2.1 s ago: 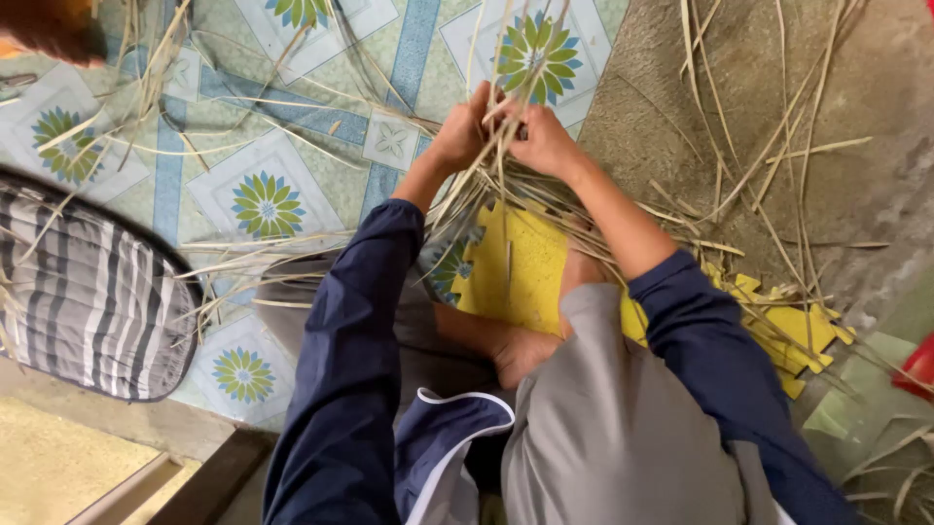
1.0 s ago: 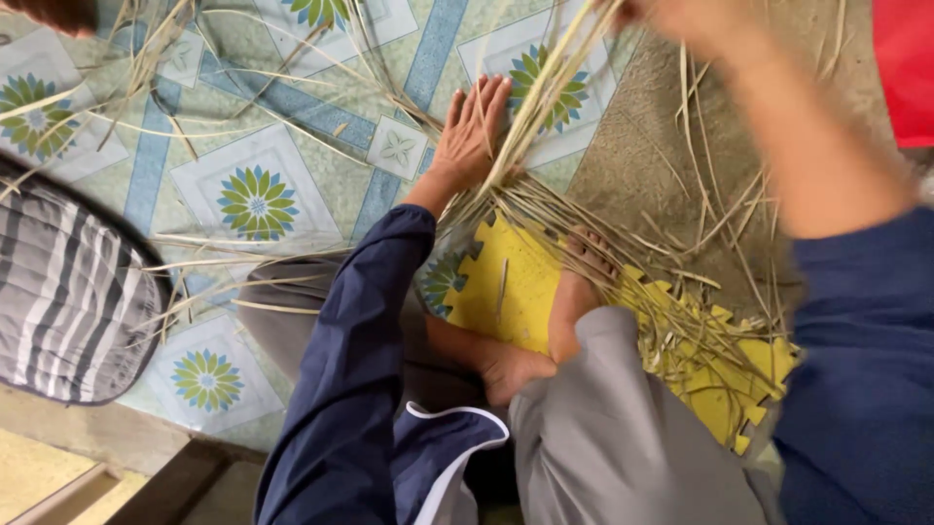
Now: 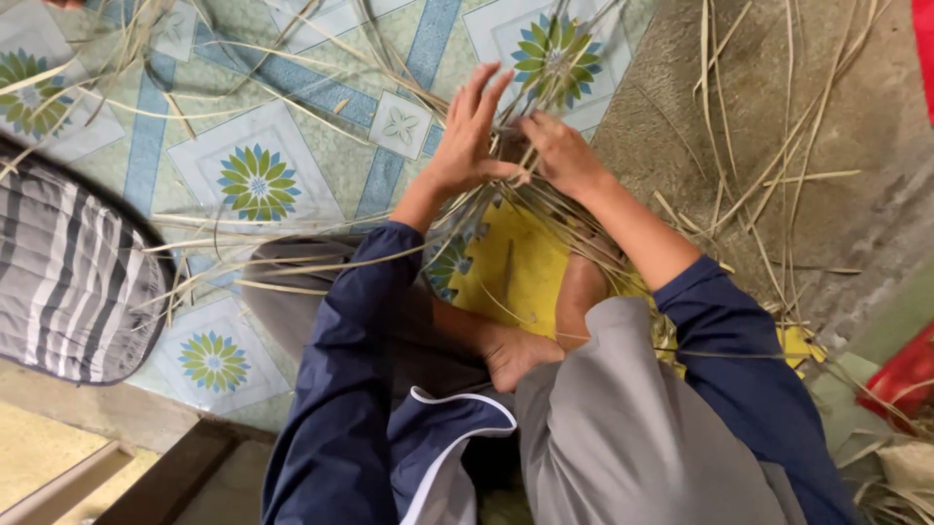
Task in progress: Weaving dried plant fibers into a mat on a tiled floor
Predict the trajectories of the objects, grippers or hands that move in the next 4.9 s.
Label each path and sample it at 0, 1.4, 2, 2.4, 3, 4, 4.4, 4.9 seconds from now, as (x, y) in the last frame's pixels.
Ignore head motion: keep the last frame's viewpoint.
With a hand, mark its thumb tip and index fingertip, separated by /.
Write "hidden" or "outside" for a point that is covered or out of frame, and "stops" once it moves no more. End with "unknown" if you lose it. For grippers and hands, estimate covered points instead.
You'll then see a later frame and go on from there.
left hand: (533, 189)/(513, 70) (486, 163)/(477, 161) (501, 118)/(523, 107) (512, 119)/(516, 121) (514, 124)/(513, 128) (508, 112)/(504, 121) (509, 118)/(505, 120) (502, 124)/(499, 127)
right hand: (524, 148)/(514, 122) (514, 149)/(509, 142) (516, 140)/(516, 130) (516, 140)/(515, 131) (523, 128)/(520, 127) (507, 146)/(507, 131) (512, 136)/(513, 126) (519, 132)/(514, 129)

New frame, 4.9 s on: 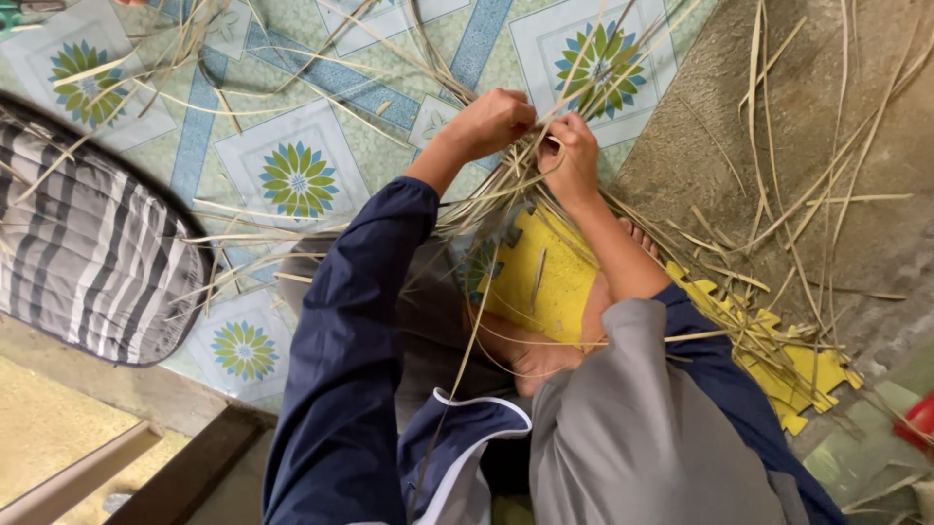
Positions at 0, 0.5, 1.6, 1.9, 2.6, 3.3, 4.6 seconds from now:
partly woven fiber mat: (522, 156) (527, 153) (533, 139) (515, 138) (535, 153) (517, 137) (555, 145)
long dried fiber strip: hidden hidden hidden hidden hidden (838, 221) (451, 74)
left hand: (523, 128)/(520, 130) (528, 132)/(523, 135) (147, 348)/(200, 324) (454, 178)/(465, 146) (544, 167)/(533, 132) (518, 147)/(517, 116) (516, 90)/(509, 100)
right hand: (541, 135)/(536, 133) (541, 130)/(539, 123) (531, 111)/(534, 108) (525, 117)/(531, 114) unknown

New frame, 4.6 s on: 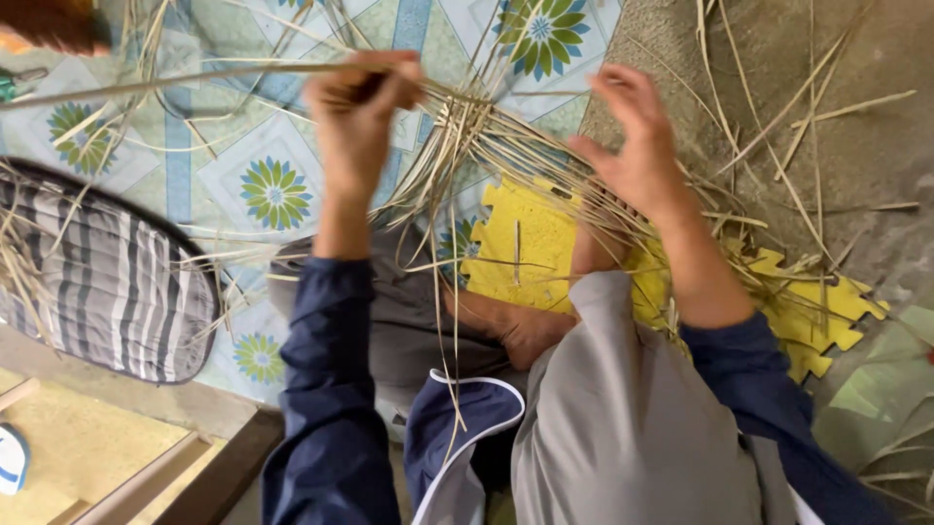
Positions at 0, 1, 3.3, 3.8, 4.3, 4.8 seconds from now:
partly woven fiber mat: (461, 117) (482, 125) (443, 133) stops
long dried fiber strip: (343, 69) (419, 86) (474, 23) (534, 12) outside (535, 59)
left hand: (405, 70)/(399, 82) (471, 92)/(469, 95) (416, 40)/(426, 88) (406, 91)/(412, 123) (389, 117)/(378, 126) (529, 89)/(514, 72)
right hand: (568, 134)/(585, 83) (509, 116)/(507, 109) unknown

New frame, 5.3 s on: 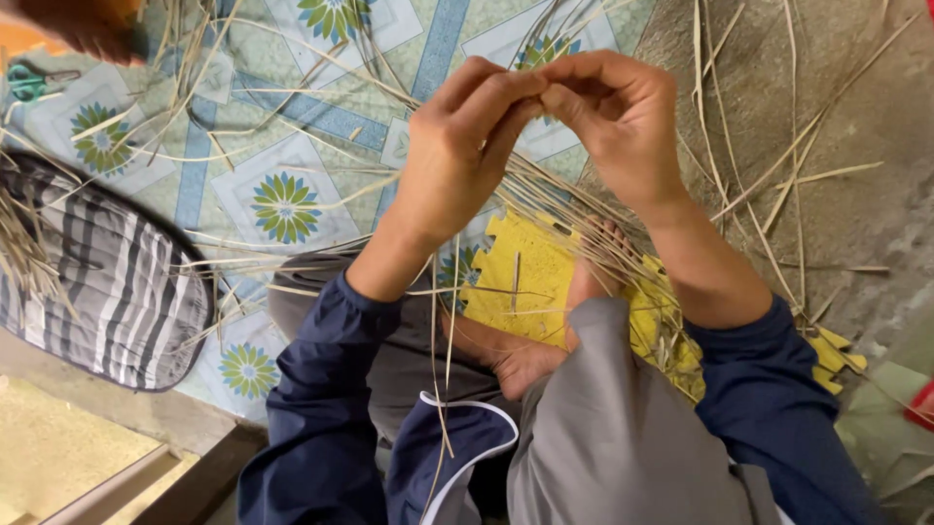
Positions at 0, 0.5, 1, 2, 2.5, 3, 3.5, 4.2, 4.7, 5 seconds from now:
long dried fiber strip: (534, 105) (494, 131) (502, 134) (638, 216) hidden hidden hidden hidden hidden hidden
left hand: (537, 108)/(541, 83) (480, 128)/(483, 132) (481, 128)/(487, 133) (504, 129)/(494, 136) (495, 133)/(499, 139) (491, 130)/(501, 124) (495, 138)/(503, 136) (493, 134)/(497, 132) (496, 128)/(501, 130) (500, 136)/(505, 130)
right hand: (541, 103)/(543, 76) (508, 145)/(505, 141) (514, 146)/(508, 144) (795, 275)/(818, 261) (507, 152)/(508, 150) (509, 162)/(505, 147) (508, 155)/(507, 142) (499, 164)/(494, 153) (493, 172)/(503, 147) (503, 154)/(503, 148)

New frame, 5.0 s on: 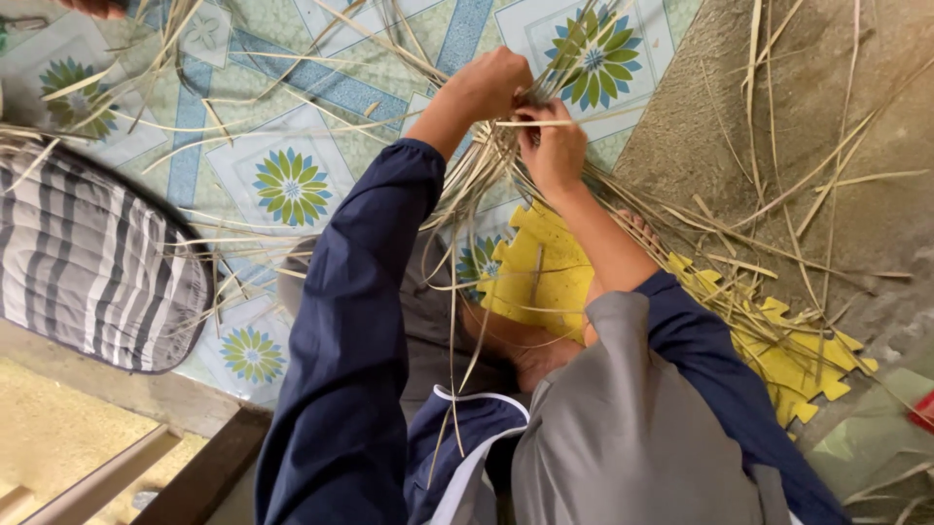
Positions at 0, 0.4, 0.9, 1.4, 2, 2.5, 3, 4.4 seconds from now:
left hand: (516, 101)/(521, 95) (515, 97)/(514, 101) (514, 98)/(510, 98) (519, 106)/(517, 105) (519, 102)/(519, 108) (519, 106)/(514, 103) (516, 111)/(512, 111) (527, 118)/(520, 115)
right hand: (519, 122)/(519, 115) (522, 111)/(524, 113) (527, 111)/(526, 111) (521, 115)/(526, 103) (518, 126)/(515, 118) (523, 107)/(528, 96) (542, 121)/(540, 109) (523, 135)/(528, 126)

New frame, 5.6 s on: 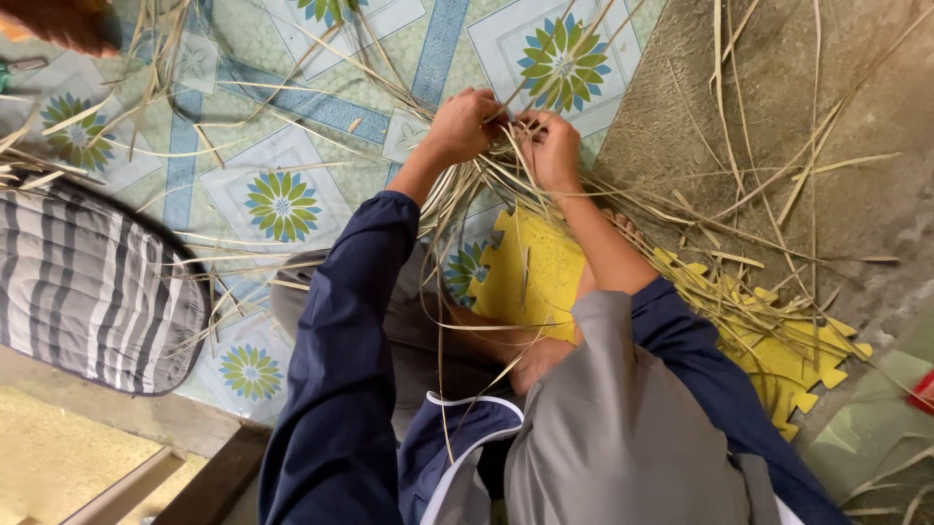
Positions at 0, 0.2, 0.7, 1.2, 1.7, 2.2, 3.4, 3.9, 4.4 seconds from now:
left hand: (495, 126)/(499, 128) (497, 123)/(498, 130) (501, 122)/(499, 129) (495, 123)/(498, 131) (499, 125)/(497, 132) (502, 130)/(500, 130) (489, 138)/(477, 48) (491, 137)/(477, 42) (511, 157)/(482, 38)
right hand: (515, 132)/(519, 115) (511, 135)/(514, 131) (508, 147)/(507, 135) (500, 147)/(511, 128) (512, 140)/(518, 123) (510, 132)/(511, 127) (479, 140)/(486, 110) unknown

